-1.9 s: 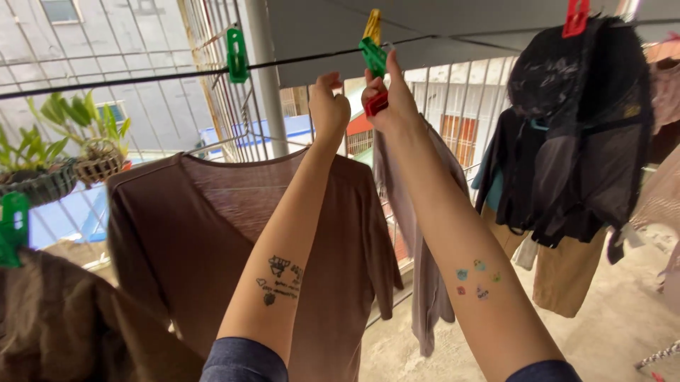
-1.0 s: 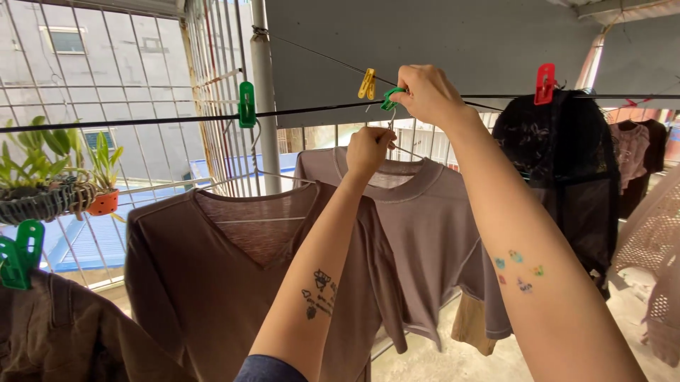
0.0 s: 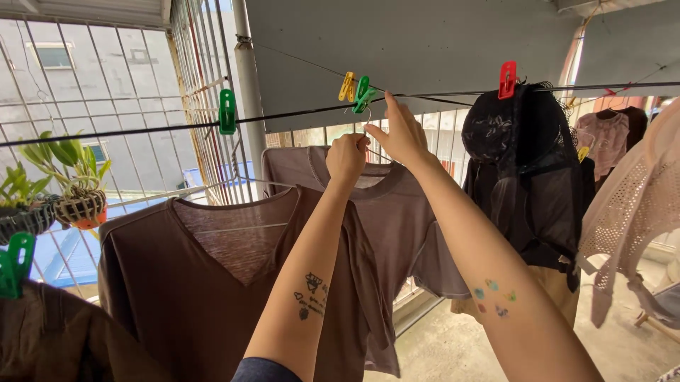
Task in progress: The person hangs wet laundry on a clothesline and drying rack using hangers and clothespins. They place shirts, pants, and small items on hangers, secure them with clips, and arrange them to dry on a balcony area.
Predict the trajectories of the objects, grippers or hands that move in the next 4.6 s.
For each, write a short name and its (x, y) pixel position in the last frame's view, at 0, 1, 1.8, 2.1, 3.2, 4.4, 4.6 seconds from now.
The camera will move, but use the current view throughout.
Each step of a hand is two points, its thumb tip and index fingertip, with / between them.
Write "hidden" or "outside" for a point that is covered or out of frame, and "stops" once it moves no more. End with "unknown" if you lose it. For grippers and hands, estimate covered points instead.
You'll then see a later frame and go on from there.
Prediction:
red clothespin: hidden outside outside outside outside (544, 155) (530, 133)
mauve long-sleeve shirt on a wire hanger: (388, 228) (402, 217) stops
black long-sleeve top on a light blue hanger: (491, 218) (491, 218) (491, 218) (491, 218) (491, 218) (491, 218) (527, 204)
left hand: (364, 142)/(367, 146) outside outside outside outside (500, 141)/(484, 135) (484, 135)/(481, 136)
right hand: (364, 128)/(385, 94) outside outside outside outside (541, 156)/(545, 144) (525, 132)/(529, 127)

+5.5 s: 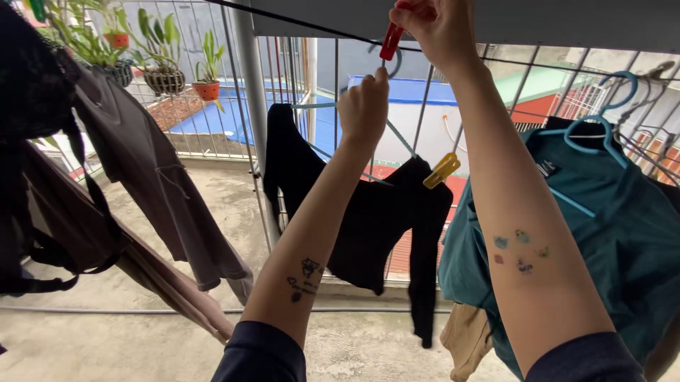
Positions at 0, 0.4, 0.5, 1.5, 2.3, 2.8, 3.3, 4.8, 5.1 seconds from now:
blue clothespin: hidden hidden hidden outside (666, 103) hidden hidden hidden hidden
black long-sleeve top on a light blue hanger: (367, 223) (366, 230) (372, 228) (441, 222) stops
teal shirt on a blue hanger: (568, 239) (568, 239) (568, 239) (568, 239) (539, 220) (521, 239) (522, 228) (557, 232) (557, 232)
khaki pants on a wire hanger: (467, 340) (467, 340) (467, 340) (467, 340) (467, 340) (467, 340) (467, 340) outside outside
left hand: (376, 86)/(377, 80) (392, 72)/(385, 59) (402, 67)/(388, 45) outside (532, 89)/(550, 80) (522, 99)/(535, 89) (516, 98)/(537, 83) (548, 107)/(553, 83) (609, 246)/(625, 219)
right hand: (389, 12)/(402, 8) (393, 21)/(407, 36) unknown

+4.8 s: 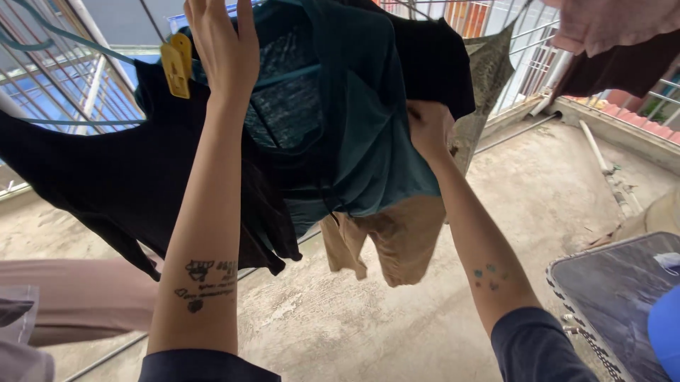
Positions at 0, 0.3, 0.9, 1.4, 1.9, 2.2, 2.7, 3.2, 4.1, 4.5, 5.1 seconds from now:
khaki pants on a wire hanger: (393, 233) (421, 258) (567, 305) (656, 220) (656, 67) (614, 14) (593, 52) stops
left hand: outside (355, 118)/(351, 89) (571, 210)/(574, 177) outside outside outside outside outside outside outside outside
right hand: (409, 103)/(405, 116) (455, 170)/(451, 176) outside outside outside outside outside outside outside outside outside

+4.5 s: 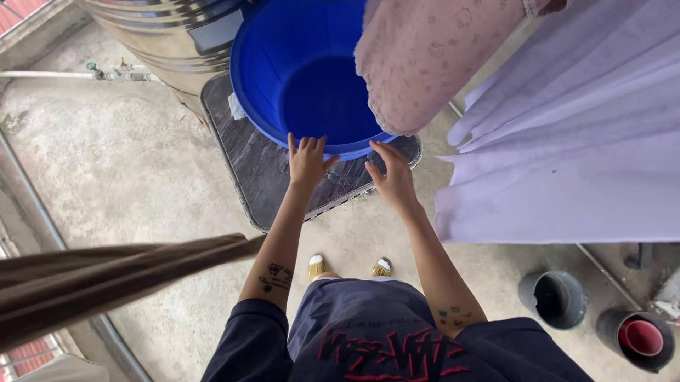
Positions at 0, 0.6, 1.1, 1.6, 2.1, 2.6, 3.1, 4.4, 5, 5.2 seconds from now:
left hand: (342, 159)/(327, 134) (379, 194)/(389, 164) (527, 352)/(523, 352) outside outside outside unknown
right hand: (362, 162)/(367, 141) (379, 191)/(397, 167) (549, 374)/outside outside outside outside unknown

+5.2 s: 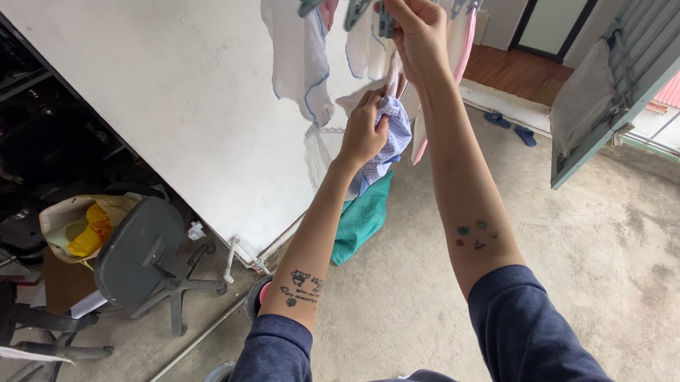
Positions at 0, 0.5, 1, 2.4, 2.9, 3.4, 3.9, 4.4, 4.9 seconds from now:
blue checked cloth: (387, 138) (374, 146) (348, 163) (385, 135) (386, 136) (371, 141) (367, 206) (307, 372) outside
white cloth with brown patches: (380, 83) (375, 76) (350, 99) (410, 79) (406, 76) (393, 90) (383, 160) (252, 356) outside
pink quilted pad with a bunny print: (459, 58) (459, 58) (459, 58) (419, 73) (411, 86) (391, 98) (385, 162) (297, 376) outside
blue-grey multi-clip drying hanger: (361, 8) hidden hidden hidden outside outside hidden hidden hidden
left hand: (382, 112)/(387, 85) (368, 119)/(371, 97) (343, 142)/(343, 127) (391, 102)/(387, 100) (382, 94)/(341, 56) (372, 103)/(345, 77) (364, 178)/(340, 164) (269, 375)/outside outside
right hand: outside/(378, 5) (385, 3)/(406, 34) (380, 8)/(401, 51) (431, 8)/outside outside (372, 29)/(381, 37) (396, 79)/(388, 68) (323, 359)/(309, 310) outside

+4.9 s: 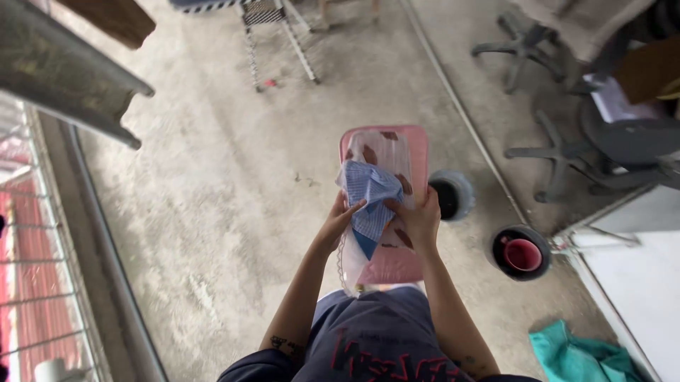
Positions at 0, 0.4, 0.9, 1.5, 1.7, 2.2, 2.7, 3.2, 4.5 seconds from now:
blue checked cloth: (372, 199) (315, 120) (256, 44) outside outside hidden hidden hidden hidden
white cloth with brown patches: (380, 157) (306, 72) (252, 21) outside outside hidden hidden hidden hidden
pink quilted pad with a bunny print: (385, 202) (315, 82) (249, 15) outside outside outside outside outside outside
left hand: (367, 203)/(355, 192) (308, 115)/(283, 99) (243, 38)/(241, 44) outside outside outside outside outside outside
right hand: (384, 201)/(420, 188) (332, 103)/(350, 70) (270, 23)/(273, 1) outside outside outside outside outside outside

